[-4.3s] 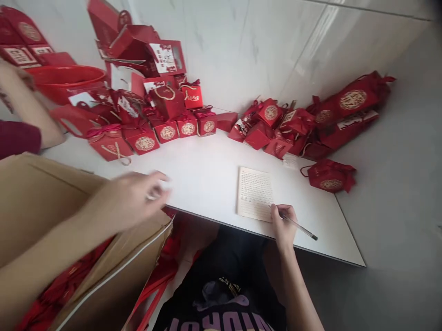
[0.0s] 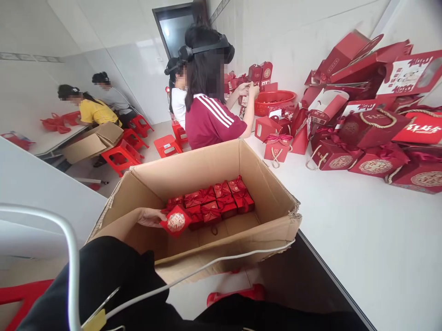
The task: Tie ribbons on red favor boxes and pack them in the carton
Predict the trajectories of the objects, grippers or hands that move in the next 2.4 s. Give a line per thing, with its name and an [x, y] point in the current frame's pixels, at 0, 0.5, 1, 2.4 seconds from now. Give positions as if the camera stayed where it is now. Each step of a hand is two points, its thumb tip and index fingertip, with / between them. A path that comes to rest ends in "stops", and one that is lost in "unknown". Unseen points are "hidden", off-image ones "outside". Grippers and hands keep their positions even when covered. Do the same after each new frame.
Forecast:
left hand: [165, 221]/[172, 216] [182, 228]/[181, 216] [250, 181]/[249, 179] outside

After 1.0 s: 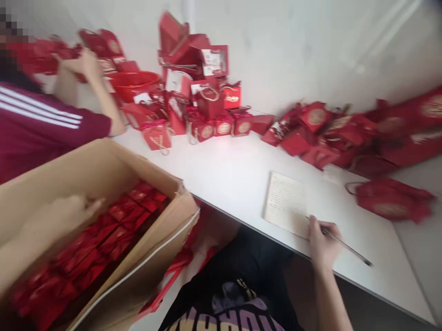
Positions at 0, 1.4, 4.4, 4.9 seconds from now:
clear pen with black grip: [340, 241] [324, 219] hidden hidden
red box with bow and rope handle: [157, 136] [157, 136] [143, 217] hidden
left hand: [130, 192]/[131, 189] [263, 231]/[276, 221] [136, 226]/[121, 209] unknown
right hand: [312, 217]/[316, 227] [301, 208]/[309, 219] unknown

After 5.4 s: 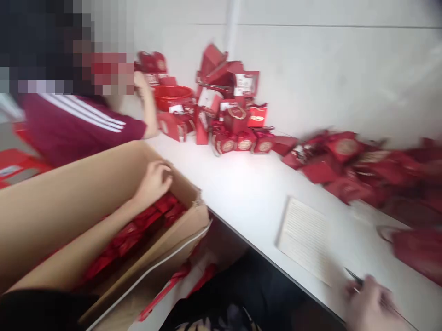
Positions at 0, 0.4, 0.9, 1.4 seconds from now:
clear pen with black grip: [373, 293] [363, 293] [354, 275] [363, 279]
left hand: [172, 179]/[175, 174] [276, 269]/[294, 256] [266, 257]/[289, 251] [265, 258]/[289, 251]
right hand: [363, 270]/[360, 282] [341, 252]/[339, 267] [326, 243]/[330, 262] [329, 247]/[335, 265]

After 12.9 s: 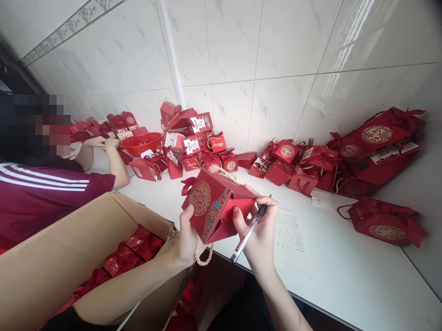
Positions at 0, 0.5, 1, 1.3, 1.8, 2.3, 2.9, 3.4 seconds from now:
clear pen with black grip: [251, 229] [251, 228] [261, 235] [247, 233] [250, 248] [258, 246] [268, 242] [286, 242]
large red gift box with gold rope and turquoise pattern: [218, 206] [220, 207] [221, 204] [217, 203] [230, 212] [226, 210] [224, 206] [210, 185]
left hand: [195, 201]/[214, 192] [195, 203]/[215, 202] [197, 198]/[220, 197] [199, 201]/[222, 193] [214, 228]/[219, 210] [212, 225]/[221, 204] [202, 207]/[220, 204] [174, 188]/[190, 180]
right hand: [236, 209]/[256, 204] [235, 209]/[258, 205] [245, 206]/[256, 208] [244, 208]/[243, 198] [240, 212]/[245, 190] unknown

